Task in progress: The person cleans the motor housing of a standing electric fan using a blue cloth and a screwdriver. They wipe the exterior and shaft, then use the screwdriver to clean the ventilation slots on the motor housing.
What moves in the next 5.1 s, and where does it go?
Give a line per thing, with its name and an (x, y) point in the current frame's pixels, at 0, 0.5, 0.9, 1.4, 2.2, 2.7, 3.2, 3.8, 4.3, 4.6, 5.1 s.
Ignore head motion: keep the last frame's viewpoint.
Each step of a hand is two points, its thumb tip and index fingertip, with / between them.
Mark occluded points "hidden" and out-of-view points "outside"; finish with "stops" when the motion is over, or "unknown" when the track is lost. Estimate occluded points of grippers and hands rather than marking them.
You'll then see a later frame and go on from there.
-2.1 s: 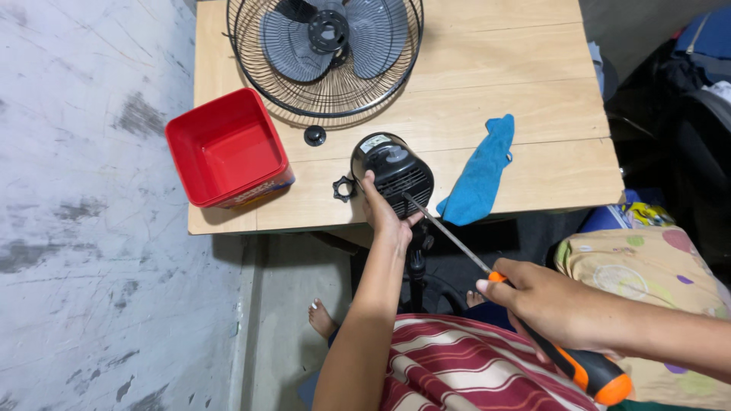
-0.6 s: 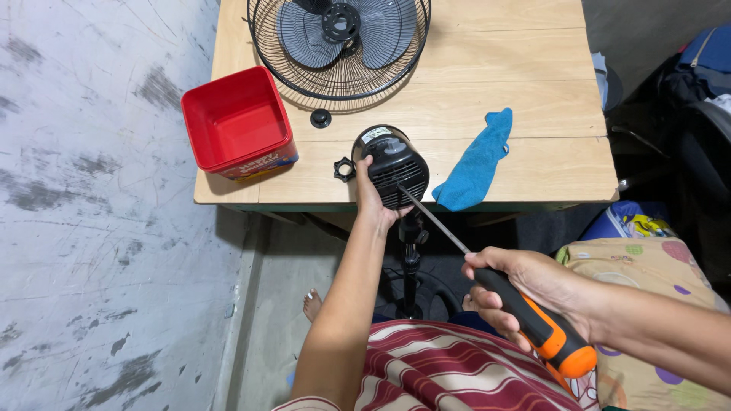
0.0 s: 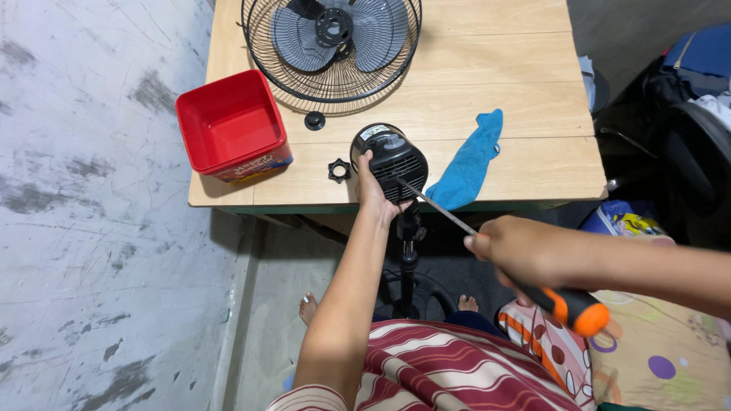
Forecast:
orange and black screwdriver: (485, 245) (478, 242) (470, 230) (463, 230) (446, 236) (434, 253) (437, 262) (440, 271) (447, 274) (450, 282) (455, 298)
left hand: (368, 151)/(390, 160) (368, 149)/(391, 158) (364, 142)/(382, 158) (364, 137)/(382, 155) (363, 135)/(392, 147) (361, 136)/(387, 146) (364, 137)/(389, 149) (362, 142)/(387, 151) (359, 147)/(379, 154) (358, 151)/(377, 159) (357, 162)/(375, 172)
right hand: (476, 242)/(494, 257) (467, 232)/(459, 249) (473, 222)/(444, 229) (455, 208)/(432, 228) (439, 212)/(428, 220) (424, 221)/(405, 232) (422, 216)/(412, 225) (417, 208)/(406, 213) (414, 203)/(405, 212) (416, 211)/(407, 213) (416, 219)/(407, 226)

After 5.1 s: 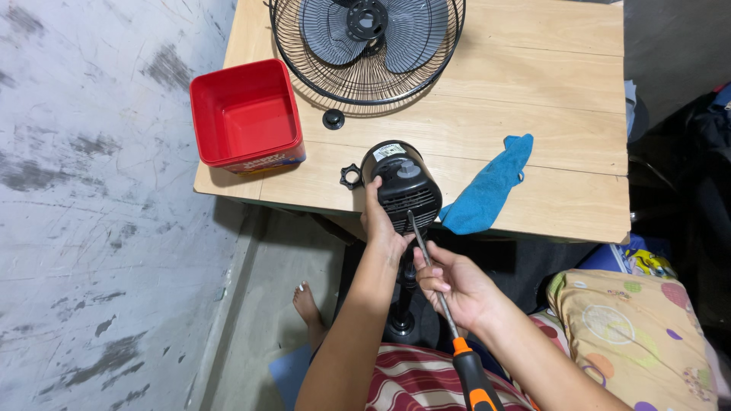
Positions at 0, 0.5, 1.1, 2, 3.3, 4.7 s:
orange and black screwdriver: (457, 338) (461, 348) (477, 364) (543, 304) (556, 295) (430, 198)
black fan motor housing: (403, 185) (399, 191) (386, 209) (374, 229) (391, 216) (394, 179)
left hand: (376, 177)/(393, 186) (371, 185)/(389, 190) (359, 207)/(383, 207) (347, 231)/(367, 226) (372, 213)/(385, 226) (396, 197)/(334, 148)
right hand: (429, 246)/(418, 251) (427, 251)/(417, 256) (427, 272)/(417, 276) (435, 271)/(442, 269) (456, 259)/(454, 250) (438, 206)/(452, 207)

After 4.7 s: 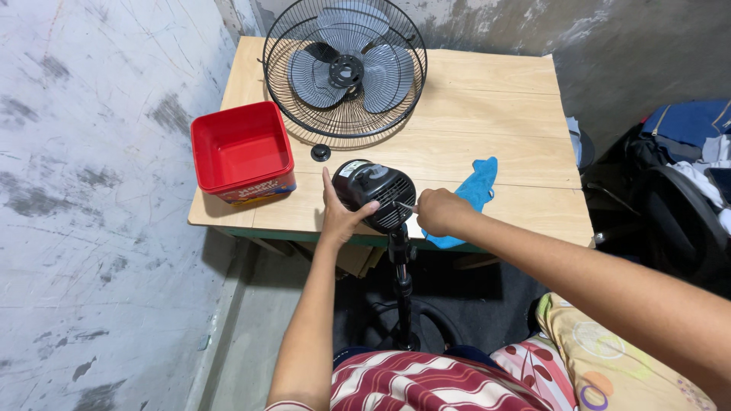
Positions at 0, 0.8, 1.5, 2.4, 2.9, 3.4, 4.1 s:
orange and black screwdriver: (408, 207) (407, 205) (511, 203) (412, 203) (519, 211) (520, 209) (523, 215)
right hand: (415, 212)/(428, 214) (418, 208)/(423, 215) (423, 201)/(424, 200) (413, 211)/(421, 203) (416, 203)/(422, 204) (421, 202)/(419, 195) (426, 205)/(428, 206)

